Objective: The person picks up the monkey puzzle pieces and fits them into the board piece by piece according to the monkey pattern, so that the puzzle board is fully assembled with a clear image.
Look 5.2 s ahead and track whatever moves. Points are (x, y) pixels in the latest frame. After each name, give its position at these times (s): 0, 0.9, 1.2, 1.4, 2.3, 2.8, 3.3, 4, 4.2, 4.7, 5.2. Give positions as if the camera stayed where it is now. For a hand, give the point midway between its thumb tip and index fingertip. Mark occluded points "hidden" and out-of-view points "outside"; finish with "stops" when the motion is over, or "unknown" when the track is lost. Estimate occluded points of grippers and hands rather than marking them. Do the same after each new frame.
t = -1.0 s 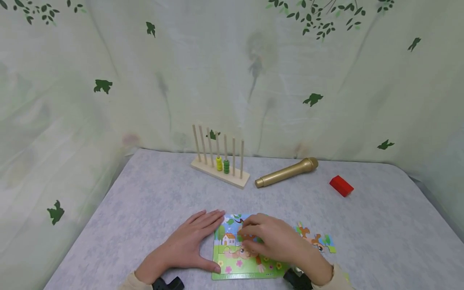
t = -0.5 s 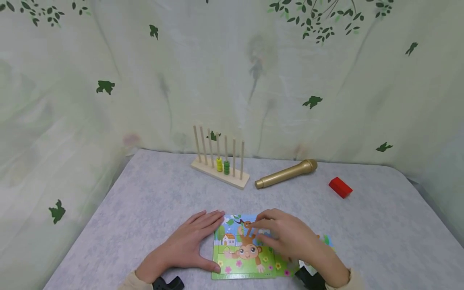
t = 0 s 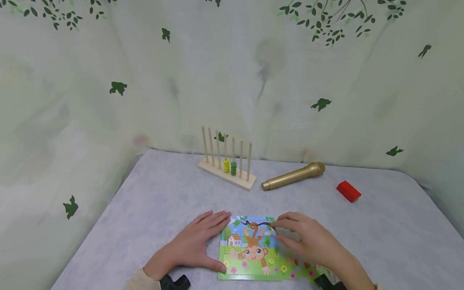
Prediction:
puzzle piece with monkey eye and body: (313, 238) (313, 238) (313, 238) (313, 238) (313, 238) (314, 241) (312, 238) (302, 234) (296, 233) (287, 237) (275, 238)
right hand: (266, 233) (296, 233) (301, 234) (301, 235) (298, 237) (300, 236) (299, 233) (289, 232) (285, 232) (274, 233) (263, 235)

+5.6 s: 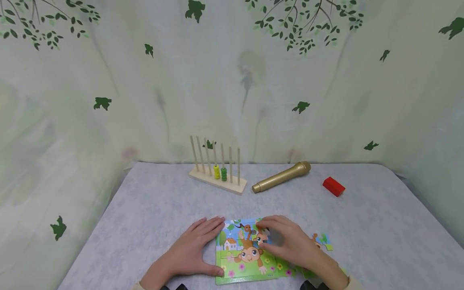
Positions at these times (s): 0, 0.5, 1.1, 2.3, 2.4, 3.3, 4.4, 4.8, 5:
puzzle piece with monkey eye and body: (261, 236) (254, 239) (249, 247) stops
right hand: (251, 235) (245, 239) (238, 246) (238, 249) (238, 249) (238, 249) (270, 235) (283, 233) (291, 232)

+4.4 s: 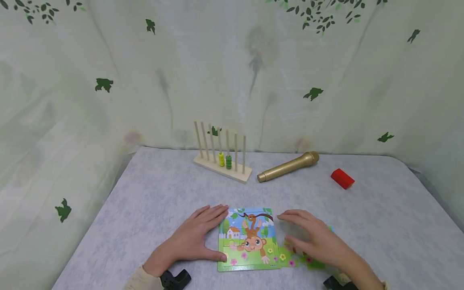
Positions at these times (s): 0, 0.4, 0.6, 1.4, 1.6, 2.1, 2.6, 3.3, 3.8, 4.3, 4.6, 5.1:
puzzle piece with monkey ear and tree: (326, 234) (326, 234) (326, 234) (326, 234) (326, 234) (325, 233) (323, 233) (320, 232) (317, 227) (310, 222) (306, 220) (297, 219)
right hand: (274, 229) (289, 227) (297, 226) (309, 230) (311, 231) (321, 233) (320, 233) (312, 234) (310, 229) (303, 224) (299, 223) (290, 223)

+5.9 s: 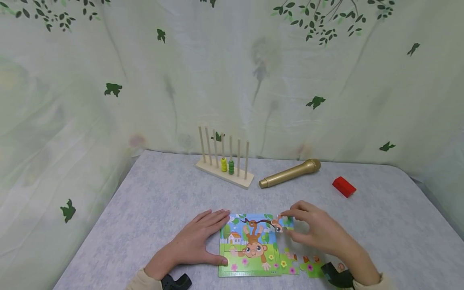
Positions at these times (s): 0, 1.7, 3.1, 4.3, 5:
puzzle piece with monkey ear and tree: (283, 224) (267, 242) stops
right hand: (277, 227) (256, 243) (255, 244) (261, 241) (278, 258)

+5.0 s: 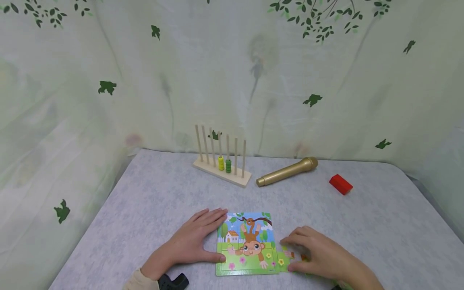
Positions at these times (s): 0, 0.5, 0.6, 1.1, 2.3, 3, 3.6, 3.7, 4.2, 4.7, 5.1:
green corner puzzle piece with yellow and pink flowers: (286, 261) (286, 261) (286, 260) (287, 258) (274, 247) (262, 243) (250, 245) (249, 246) (240, 252) (233, 258) (231, 260)
right hand: (275, 257) (277, 260) (277, 260) (277, 258) (266, 248) (253, 244) (241, 246) (240, 246) (231, 253) (225, 260) (222, 262)

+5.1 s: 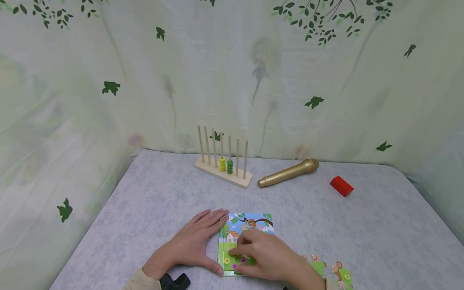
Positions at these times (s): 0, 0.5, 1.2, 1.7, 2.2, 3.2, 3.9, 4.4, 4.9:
right hand: (224, 262) (223, 261) (228, 259) (239, 254) (256, 248) (278, 251) (285, 254) (291, 260) (296, 261)

